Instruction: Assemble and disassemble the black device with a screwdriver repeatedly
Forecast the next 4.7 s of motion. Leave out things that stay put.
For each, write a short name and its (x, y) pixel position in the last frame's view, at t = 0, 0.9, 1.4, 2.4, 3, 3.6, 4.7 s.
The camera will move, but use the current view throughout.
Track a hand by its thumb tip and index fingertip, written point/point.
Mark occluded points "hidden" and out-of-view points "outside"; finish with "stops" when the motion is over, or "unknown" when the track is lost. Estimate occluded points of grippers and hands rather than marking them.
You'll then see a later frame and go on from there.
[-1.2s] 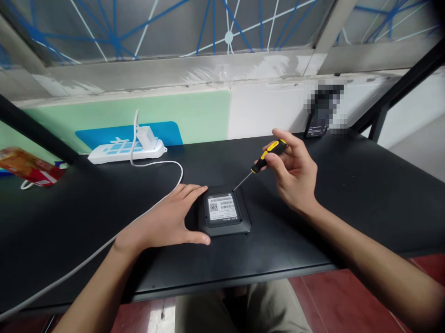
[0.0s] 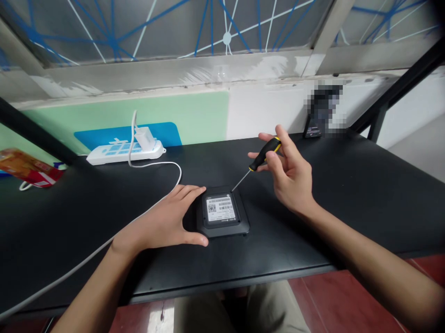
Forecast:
black and yellow screwdriver: (257, 162) (259, 164) (262, 172) (256, 175) (258, 176) (258, 176) (262, 180)
right hand: (269, 156)/(278, 124) (262, 157)/(272, 131) (264, 157)/(269, 132) (264, 161)/(261, 138) (272, 157)/(263, 137) (273, 159)/(261, 139) (262, 165)/(260, 147)

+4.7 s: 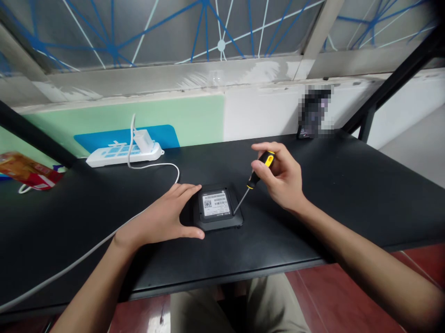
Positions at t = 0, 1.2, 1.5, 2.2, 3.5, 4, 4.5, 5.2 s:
black and yellow screwdriver: (254, 179) (253, 177) (251, 174) (234, 180) stops
left hand: (205, 236)/(202, 188) (205, 236)/(202, 188) (205, 235)/(202, 188) (215, 236)/(210, 188) stops
right hand: (254, 164)/(253, 148) (252, 164)/(253, 144) (254, 162)/(253, 140) (239, 175)/(241, 152) (250, 170)/(245, 146) (251, 168)/(242, 147) (247, 168)/(240, 149) (249, 168)/(243, 146)

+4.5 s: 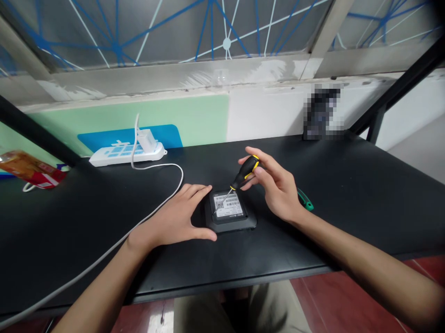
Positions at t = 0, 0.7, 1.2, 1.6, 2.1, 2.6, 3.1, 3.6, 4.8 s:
black and yellow screwdriver: (238, 181) (238, 181) (240, 182) (242, 183) (254, 170) (262, 187) (263, 193) (263, 193) (262, 162)
right hand: (253, 170)/(246, 151) (255, 170)/(249, 147) (257, 171)/(249, 146) (252, 174)/(247, 154) (262, 159)/(266, 139) (251, 170)/(249, 160) (249, 177)/(251, 168) (249, 175)/(253, 169) (263, 153)/(279, 137)

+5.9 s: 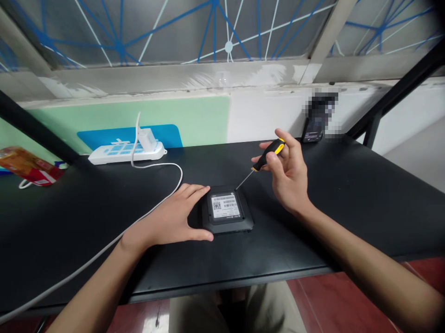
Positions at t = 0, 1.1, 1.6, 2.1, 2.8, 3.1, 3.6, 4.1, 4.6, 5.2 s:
black and yellow screwdriver: (261, 163) (261, 164) (262, 163) (262, 163) (268, 167) (265, 173) (261, 178) stops
right hand: (268, 155)/(276, 131) (263, 158)/(276, 135) (265, 157)/(276, 135) (268, 155)/(276, 134) (274, 154)/(284, 132) (268, 160)/(276, 136) (263, 166)/(268, 145) (266, 163)/(271, 148) (274, 162)/(269, 147) (275, 160)/(268, 145)

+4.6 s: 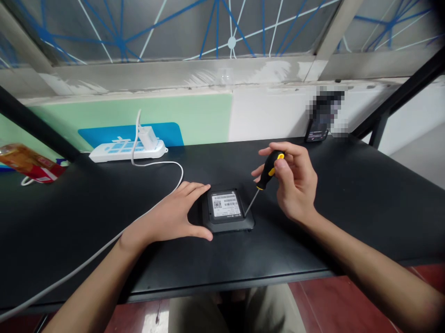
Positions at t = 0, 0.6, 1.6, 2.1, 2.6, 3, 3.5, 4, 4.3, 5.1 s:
black and yellow screwdriver: (265, 179) (265, 179) (266, 179) (266, 179) (265, 179) (265, 179) (265, 178) (262, 176) (258, 172) (239, 182)
right hand: (277, 161)/(273, 146) (279, 160)/(271, 144) (271, 162)/(272, 147) (281, 159)/(272, 147) (264, 164)/(269, 146) (278, 159)/(270, 144) (269, 162)/(270, 143) (262, 163)/(265, 140) (264, 163)/(280, 138) (241, 180)/(254, 154)

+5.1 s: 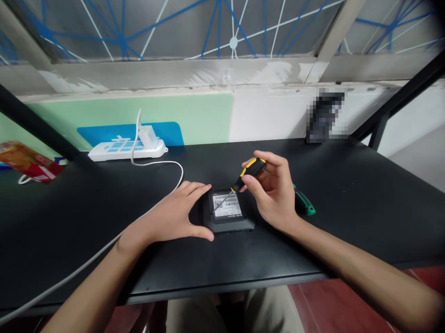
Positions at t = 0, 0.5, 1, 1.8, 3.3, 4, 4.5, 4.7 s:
black and yellow screwdriver: (241, 182) (241, 185) (240, 184) (241, 185) (241, 185) (242, 185) (239, 182) (256, 168)
right hand: (242, 180)/(256, 154) (243, 183)/(255, 158) (242, 182)/(252, 158) (243, 184)/(251, 160) (247, 181)/(253, 161) (249, 178)/(253, 161) (246, 180)/(253, 152) (264, 160)/(272, 137)

